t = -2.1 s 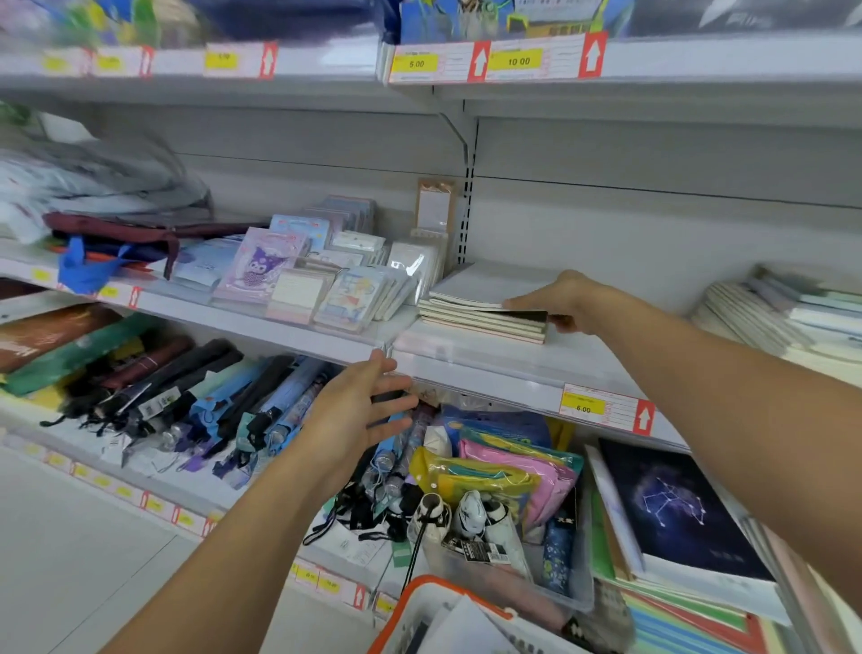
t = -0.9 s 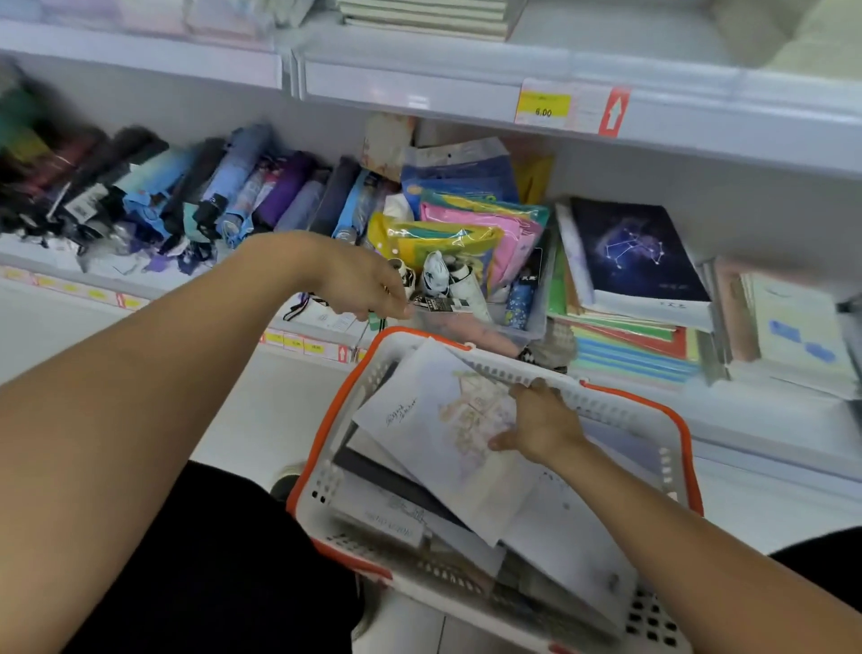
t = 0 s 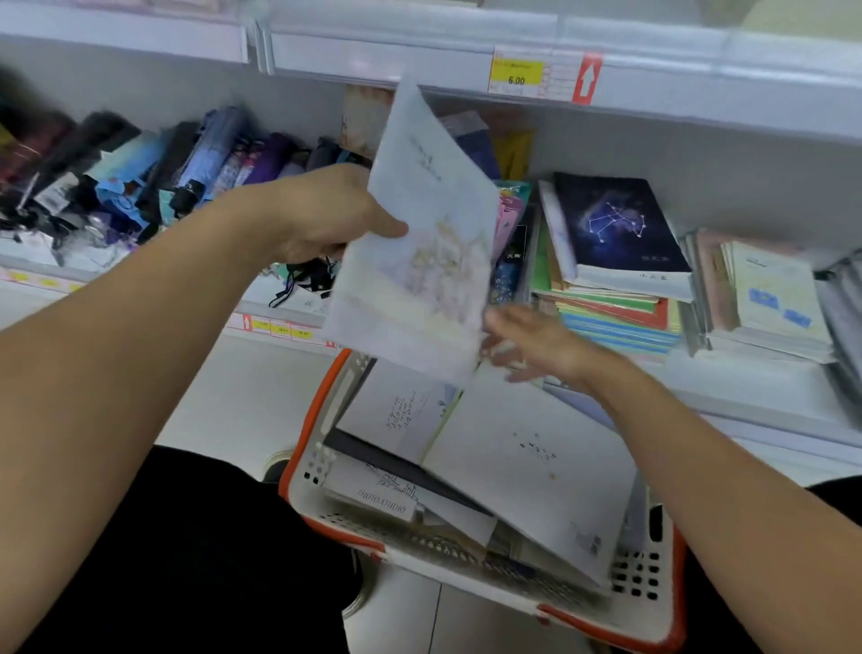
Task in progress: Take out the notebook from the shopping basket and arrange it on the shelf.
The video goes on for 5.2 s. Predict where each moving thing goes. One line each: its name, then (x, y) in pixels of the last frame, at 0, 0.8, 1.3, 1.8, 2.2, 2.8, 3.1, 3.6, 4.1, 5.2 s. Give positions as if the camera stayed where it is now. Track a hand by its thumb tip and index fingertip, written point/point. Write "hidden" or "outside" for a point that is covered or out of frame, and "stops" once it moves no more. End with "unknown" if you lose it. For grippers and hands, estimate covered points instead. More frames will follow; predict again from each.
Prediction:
white notebook with floral watercolor cover: (415, 243) (376, 254) (451, 150) (464, 240) (451, 273) hidden hidden hidden hidden hidden
white notebook with grey mountain sketch: (533, 465) (445, 276) (364, 266) (446, 333) (448, 338) outside outside outside outside hidden
notebook with green meadow cover: (401, 411) (401, 411) (401, 411) (401, 411) (401, 411) (401, 411) (401, 411) (401, 411) (401, 411) (443, 411)
left hand: (403, 232)/(421, 217) (441, 145)/(432, 204) (356, 216)/(379, 207) (379, 293)/(390, 249) (387, 315)/(387, 304) (326, 53)/(332, 44) outside outside/(261, 14) outside/(291, 39) (397, 284)/(388, 291)
right hand: (480, 325)/(475, 327) (449, 239)/(449, 221) (445, 265)/(469, 242) (476, 317)/(484, 288) (476, 362)/(483, 328) (448, 66)/(447, 32) outside outside outside (485, 389)/(503, 360)

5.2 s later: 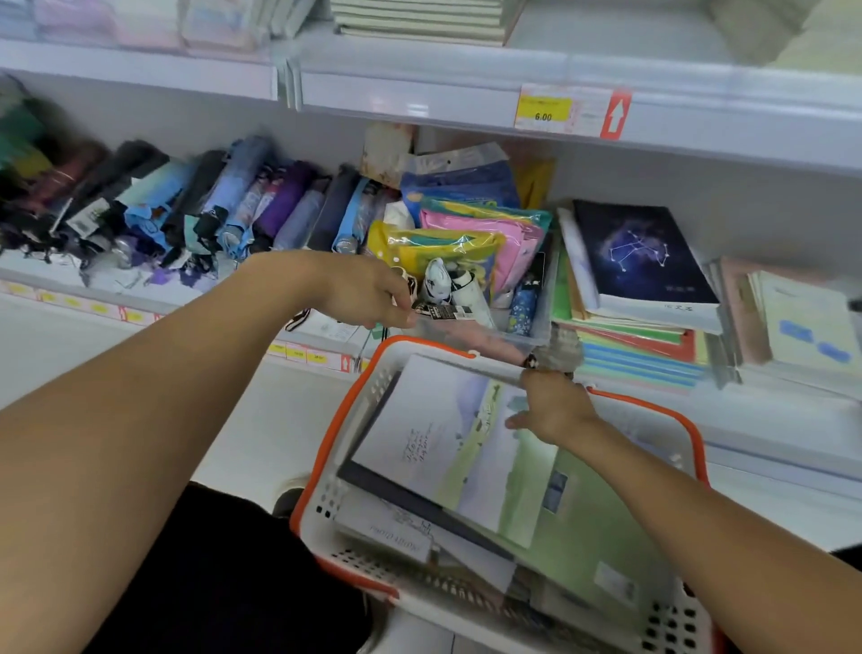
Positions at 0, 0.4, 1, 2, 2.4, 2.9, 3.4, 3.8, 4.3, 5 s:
notebook with green meadow cover: (461, 445) (448, 302) (413, 290) (371, 306) (430, 169) (487, 252) (465, 318) (471, 304) hidden hidden
green 'The Sunset' house notebook: (595, 533) (595, 533) (595, 533) (472, 343) (372, 318) (464, 364) (459, 394) (459, 381) outside outside
left hand: (419, 317)/(409, 323) (435, 279)/(387, 313) (393, 249)/(419, 207) (412, 249)/(416, 240) (396, 229)/(415, 203) (413, 293)/(429, 187) (396, 348)/(391, 345) (409, 335)/(410, 330) (329, 65)/(327, 68) outside/(302, 35)
right hand: (505, 423)/(524, 392) (517, 319)/(527, 313) (479, 373)/(474, 355) (488, 317)/(493, 279) (395, 322)/(452, 254) (505, 348)/(513, 317) (498, 384)/(497, 357) (494, 406)/(490, 385) (486, 159)/(479, 126) outside

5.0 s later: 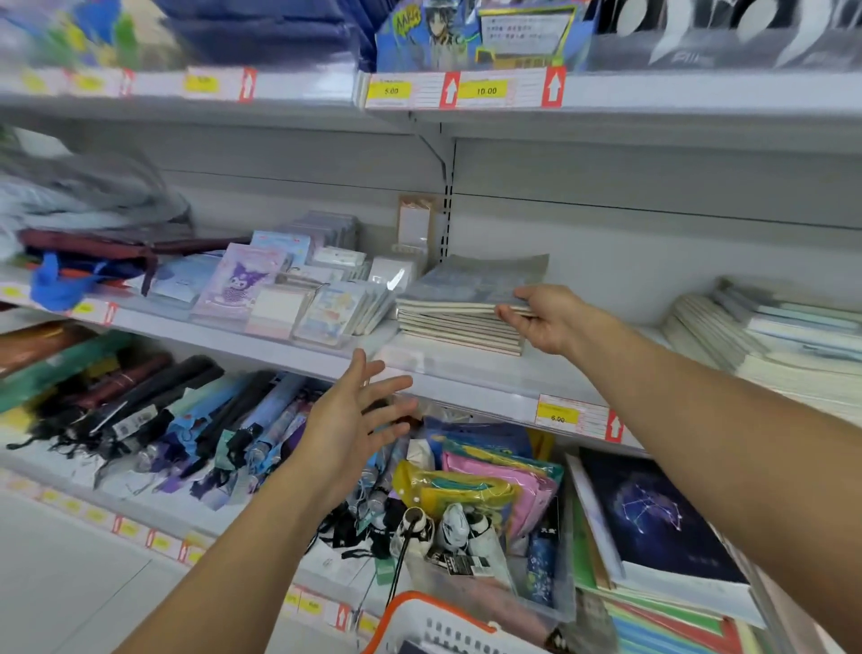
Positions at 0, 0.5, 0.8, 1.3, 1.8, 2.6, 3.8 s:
green 'The Sunset' house notebook: (478, 283) (469, 287) (468, 284) (468, 302) hidden hidden hidden
dark charcoal notebook: (420, 649) (420, 649) (420, 649) (420, 649) outside (498, 587) (461, 604)
left hand: (361, 350)/(388, 361) (374, 366)/(401, 378) (381, 374)/(409, 389) (414, 416)/(419, 429) (445, 600)/(430, 589) (444, 555)/(369, 618) (501, 540)/(491, 542)
right hand: (514, 297)/(504, 296) (466, 303)/(516, 308) (462, 303)/(511, 323) (518, 340)/(538, 315) outside (576, 627)/(546, 584) (541, 591)/(532, 570)

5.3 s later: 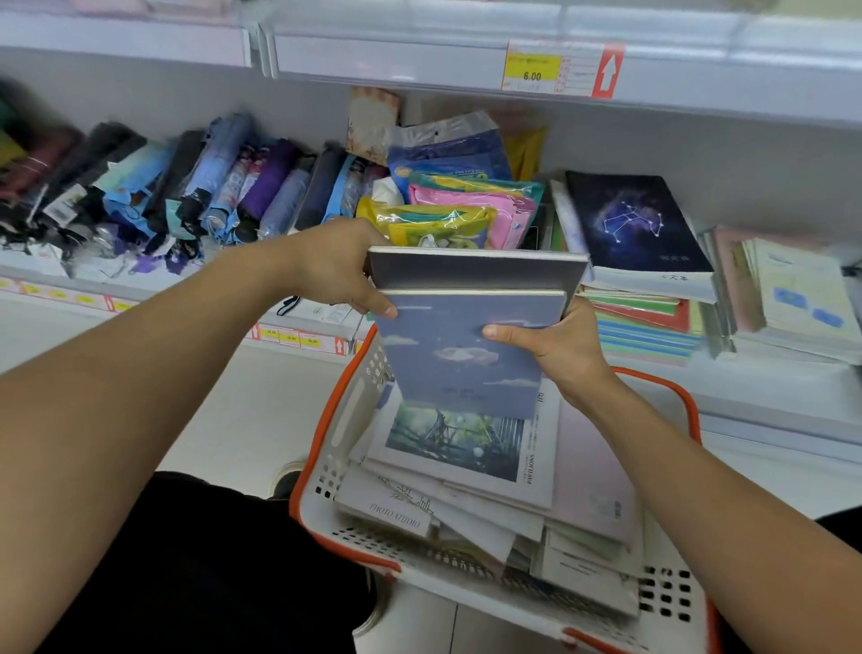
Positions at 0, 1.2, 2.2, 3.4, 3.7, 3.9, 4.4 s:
periwinkle notebook with clouds: (469, 353) hidden outside hidden hidden hidden hidden
white notebook with forest picture: (465, 442) (465, 442) (465, 442) (464, 425) (460, 372) (444, 256) (367, 277)
pink notebook: (593, 479) (593, 479) (593, 479) (593, 479) (593, 479) (593, 479) (540, 452)
left hand: (397, 313)/(395, 288) outside outside (425, 295)/(416, 300) (403, 320)/(362, 335) (417, 276)/(410, 304) (368, 260)/(403, 233)
right hand: (487, 330)/(504, 306) outside outside (503, 425)/(532, 374) (530, 335)/(539, 329) (532, 281)/(542, 282) (520, 452)/(545, 388)

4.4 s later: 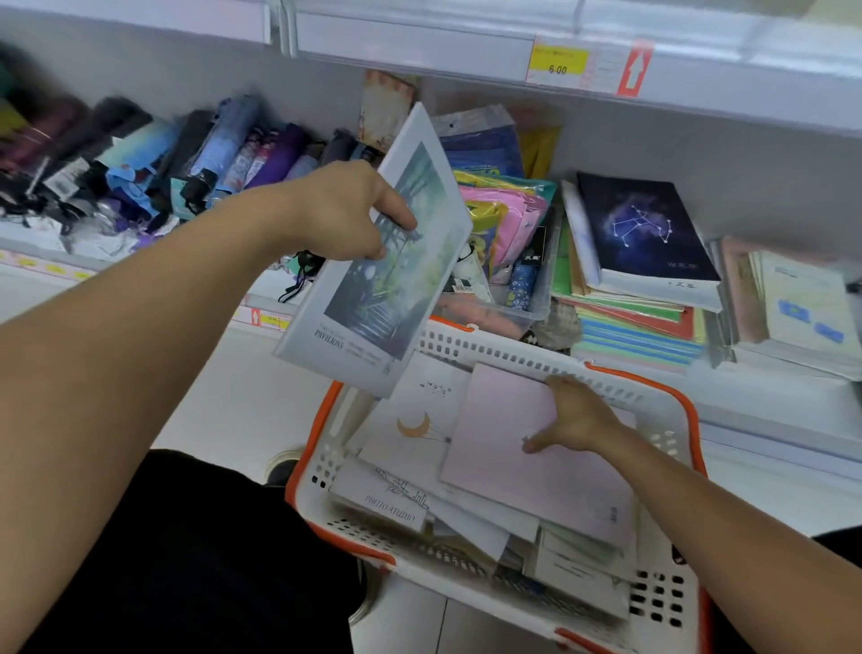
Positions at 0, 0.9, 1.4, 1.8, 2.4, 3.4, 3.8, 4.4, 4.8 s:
white notebook with forest picture: (384, 263) (498, 170) (488, 238) (489, 290) (472, 154) hidden hidden hidden hidden
pink notebook: (539, 452) (441, 302) (478, 340) (477, 364) (461, 273) outside outside outside hidden
white notebook with crescent moon: (415, 432) (415, 432) (415, 432) (415, 432) (415, 432) (415, 432) (415, 432) (415, 432) (454, 444)
left hand: (379, 249)/(416, 223) (430, 270)/(457, 258) (403, 236)/(398, 171) (418, 318)/(436, 302) (391, 207)/(392, 214) (351, 31)/(358, 45) (362, 60)/(371, 76) (380, 118)/(372, 134) (413, 277)/(405, 280)
right hand: (519, 451)/(546, 388) (459, 303)/(499, 313) (498, 329)/(513, 295) (503, 357)/(509, 320) (497, 333)/(497, 310) outside outside outside (477, 450)/(509, 383)

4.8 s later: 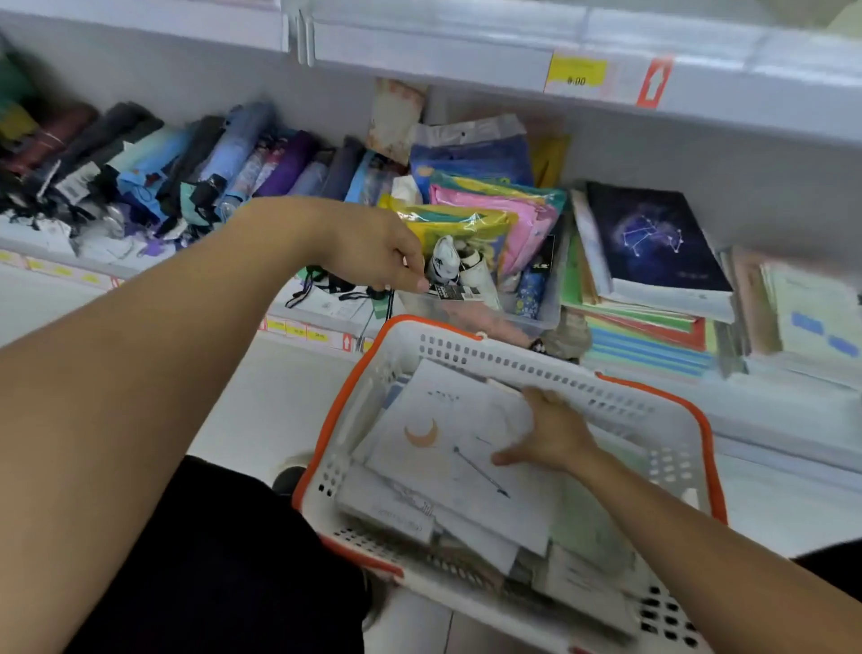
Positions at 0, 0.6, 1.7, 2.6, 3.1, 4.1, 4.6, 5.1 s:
white notebook with crescent moon: (465, 456) (475, 468) (493, 272) (439, 284) (540, 187) (459, 313) (480, 261) hidden
mint green notebook: (593, 512) (593, 512) (593, 512) (537, 331) (459, 301) (456, 384) (471, 348) hidden
left hand: (428, 286)/(419, 289) (421, 299)/(415, 298) (466, 230)/(472, 228) (503, 212)/(456, 236) (455, 262)/(470, 242) (381, 354)/(399, 337) (416, 308)/(411, 291) outside
right hand: (487, 462)/(518, 393) (517, 446)/(541, 421) (536, 313)/(520, 291) (527, 291)/(524, 294) (493, 319)/(536, 281) (497, 377)/(496, 346) (487, 381)/(487, 350) (535, 36)/(531, 0)

